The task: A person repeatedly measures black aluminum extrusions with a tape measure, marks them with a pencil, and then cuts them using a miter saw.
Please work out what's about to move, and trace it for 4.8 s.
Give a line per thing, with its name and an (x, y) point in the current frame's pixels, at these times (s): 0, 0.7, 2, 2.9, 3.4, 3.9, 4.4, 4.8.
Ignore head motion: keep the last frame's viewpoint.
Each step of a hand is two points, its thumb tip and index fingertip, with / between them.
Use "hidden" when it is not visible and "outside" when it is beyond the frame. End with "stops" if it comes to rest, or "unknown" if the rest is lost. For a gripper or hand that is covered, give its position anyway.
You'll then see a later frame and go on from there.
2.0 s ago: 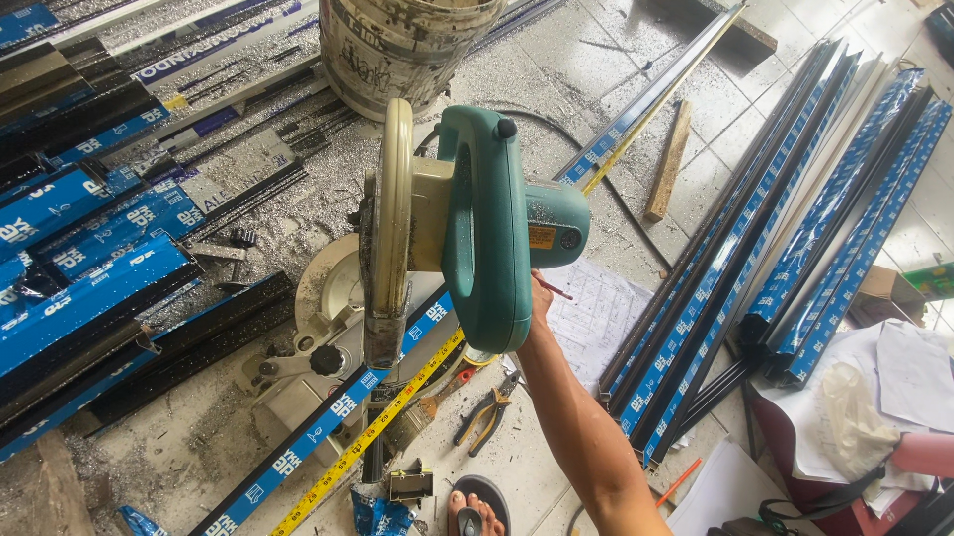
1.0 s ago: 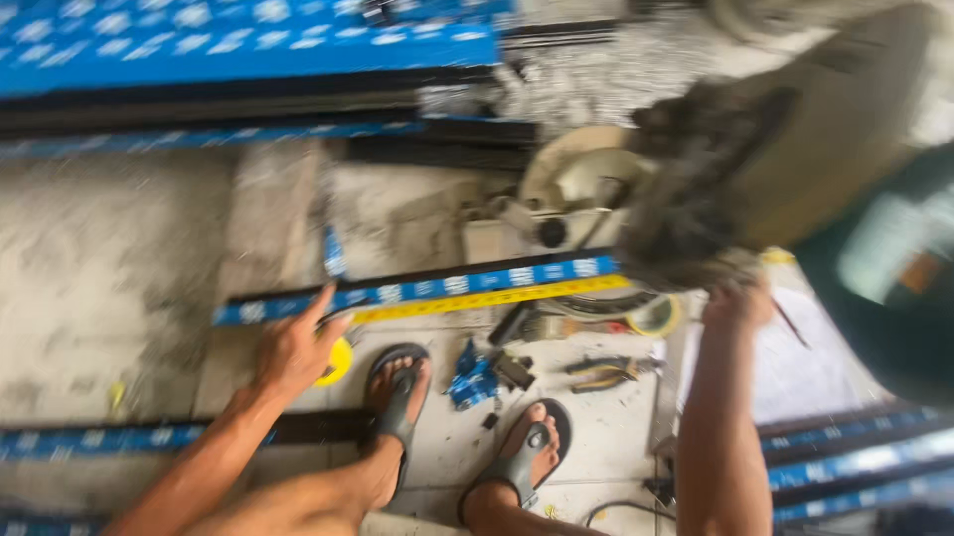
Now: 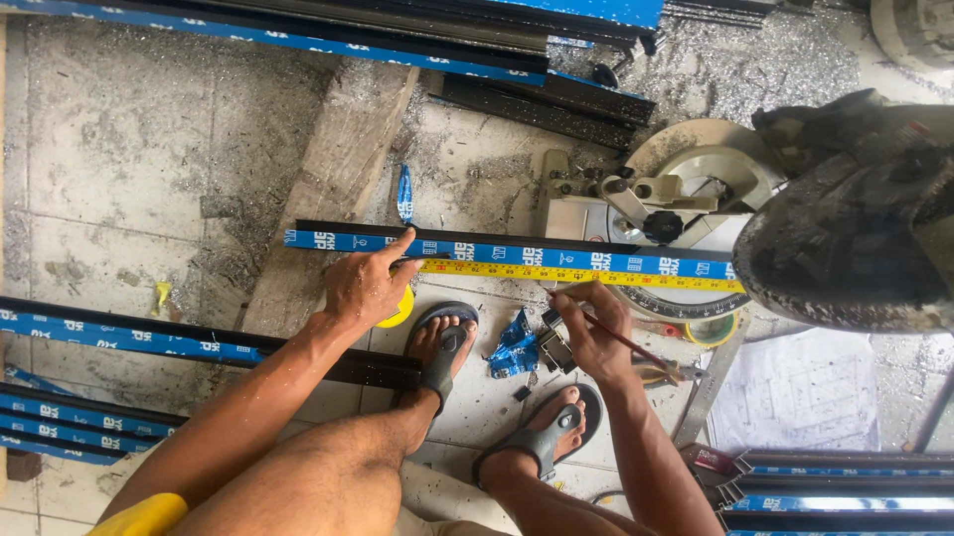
red pencil: (614, 335) (557, 286) (550, 282) stops
right hand: (553, 302)/(551, 296) (507, 278)/(501, 273) stops

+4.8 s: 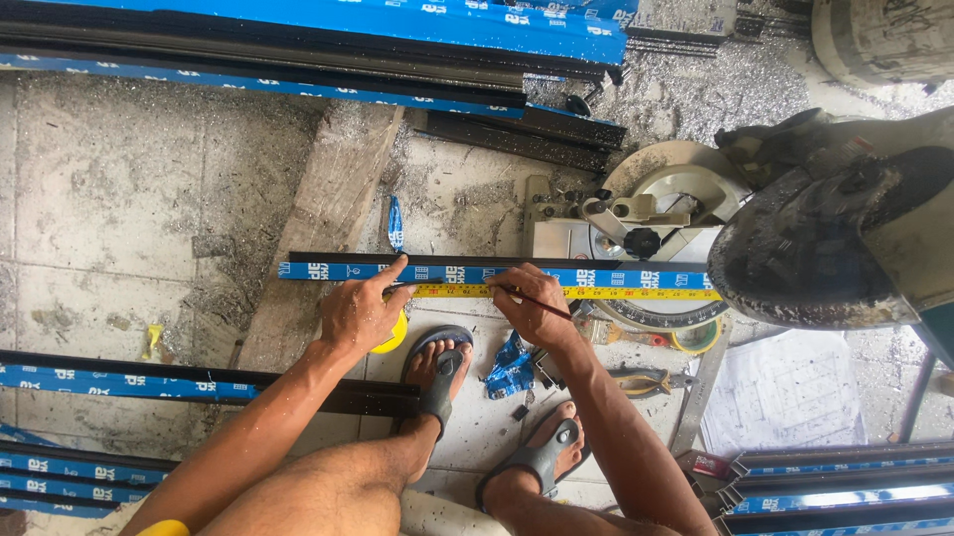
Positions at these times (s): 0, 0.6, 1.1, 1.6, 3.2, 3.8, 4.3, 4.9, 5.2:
black aluminum extrusion with blue film: (671, 275) (671, 275) (671, 275) (671, 275) (655, 269) (789, 319) (811, 378) outside outside
yellow tape measure: (389, 331) (387, 329) (366, 337) (402, 359) (512, 397) stops
red pencil: (537, 302) (653, 400) (712, 393) (875, 426) (645, 455) stops
left hand: (405, 294)/(401, 268) (405, 292)/(399, 268) (414, 313)/(410, 270) (423, 338)/(419, 340) (532, 345)/(528, 311) (428, 342)/(414, 321) (391, 398)/(368, 351) (408, 465)/(395, 438) (559, 486)/(538, 445)
right hand: (497, 298)/(489, 291) (650, 349)/(644, 330) (705, 355)/(699, 334) (818, 359)/(841, 353) (690, 311)/(708, 278) (683, 356)/(717, 308) (707, 449)/(723, 385) outside outside

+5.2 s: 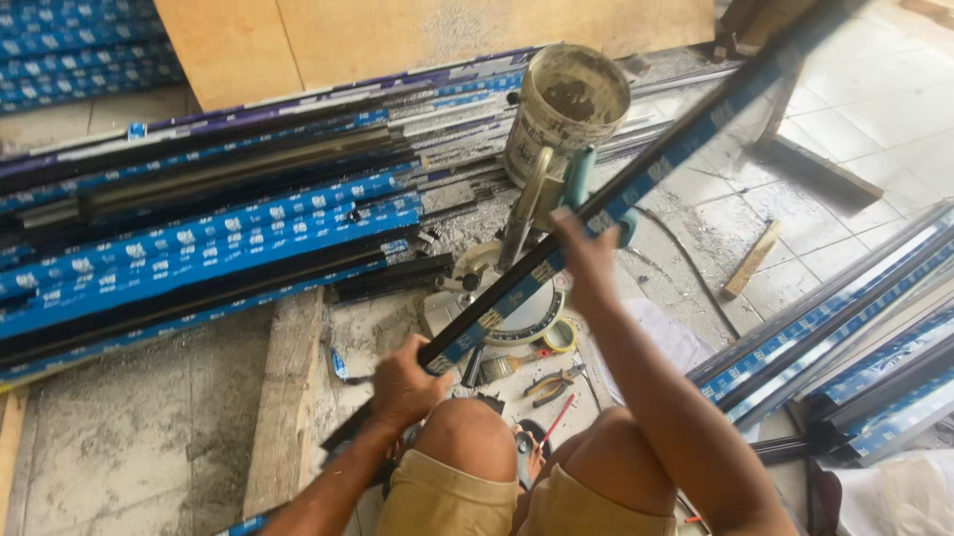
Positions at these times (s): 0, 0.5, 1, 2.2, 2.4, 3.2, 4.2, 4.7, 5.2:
black aluminum extrusion with blue film: (611, 205) (591, 116) (350, 92) (267, 418) (290, 404) (339, 394) (338, 382) (344, 350) (328, 360)
left hand: (454, 380)/(432, 363) (514, 275)/(498, 253) (239, 30)/(253, 28) (247, 406)/(245, 429) (249, 417)/(243, 441) (218, 437)/(213, 451) (418, 378)/(391, 371) (435, 324)/(413, 325) (443, 326)/(423, 312)
right hand: (573, 216)/(588, 223) (575, 154)/(605, 92) (539, 285)/(511, 227) (403, 371)/(415, 378) (404, 361)/(402, 381) (464, 345)/(460, 358) (450, 349)/(446, 369) (454, 354)/(451, 368) (600, 218)/(600, 213)

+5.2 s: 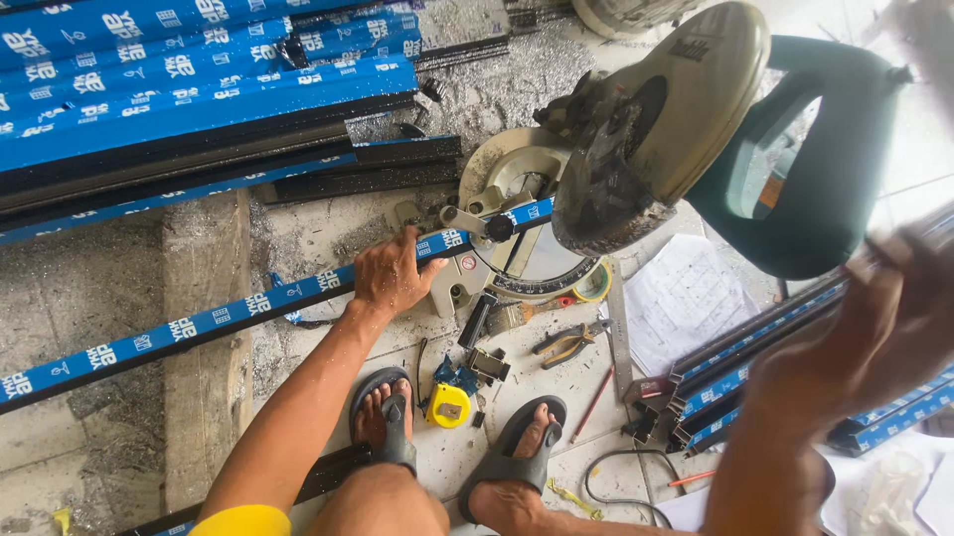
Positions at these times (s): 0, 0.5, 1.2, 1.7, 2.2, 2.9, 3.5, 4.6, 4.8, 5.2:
miter saw with green handle: (686, 141) (658, 158) (585, 206) (577, 199) (578, 200) (575, 200) (574, 199) (661, 151) (678, 144) (678, 144)
right hand: (874, 279)/(879, 269) (735, 221)/(879, 125) (590, 323)/(674, 291) (577, 319)/(652, 282) (580, 321)/(658, 284) (583, 320)/(662, 286) (585, 322)/(662, 288) (717, 210)/(834, 109) (565, 285)/(563, 235) (493, 277)/(498, 282)

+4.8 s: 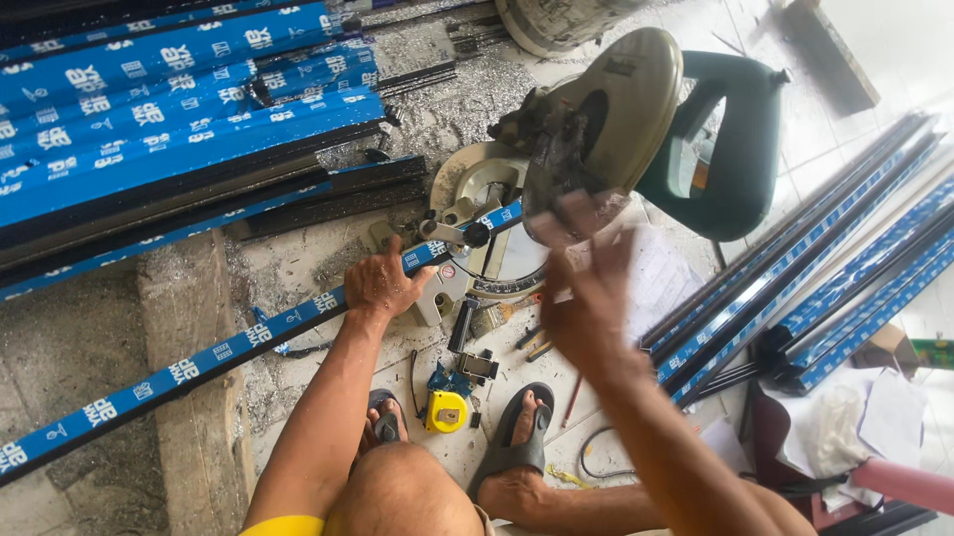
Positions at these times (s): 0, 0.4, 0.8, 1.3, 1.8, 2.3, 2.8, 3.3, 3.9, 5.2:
black aluminum extrusion with blue film: (265, 333) (246, 342) (237, 347) (244, 344) (231, 349) (230, 347) (208, 364) stops
miter saw with green handle: (626, 137) (626, 137) (626, 137) (626, 137) (626, 137) (605, 171) (552, 207) (540, 204) stops
right hand: (548, 270)/(540, 226) (477, 277)/(480, 281) (463, 249)/(485, 235) (459, 244)/(482, 239) (698, 126)/(751, 84) (664, 206)/(750, 121) (590, 294)/(658, 247) (574, 301)/(636, 256) (569, 307)/(630, 261) (568, 308)/(631, 263)

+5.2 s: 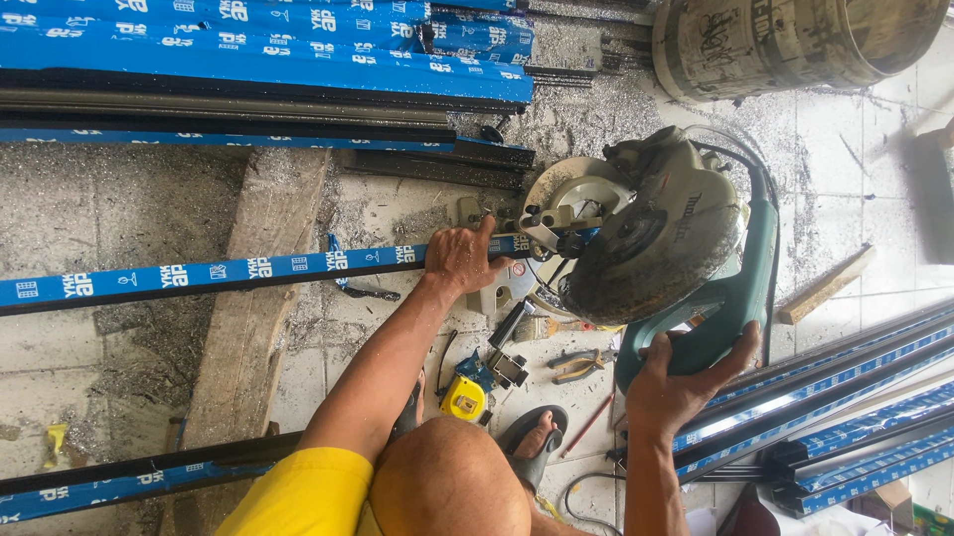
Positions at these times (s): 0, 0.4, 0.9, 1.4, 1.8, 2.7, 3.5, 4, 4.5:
miter saw with green handle: (668, 243) (665, 243) (666, 243) (661, 243) (659, 244) (653, 245) (653, 244) (645, 245) (723, 241)
right hand: (661, 349)/(756, 331) (657, 350)/(751, 332) (656, 351)/(749, 335) (648, 350)/(736, 339) (640, 351)/(723, 343) (631, 347)/(713, 348) (629, 349)/(710, 349) (613, 347)/(687, 350) (724, 332)/(839, 309)

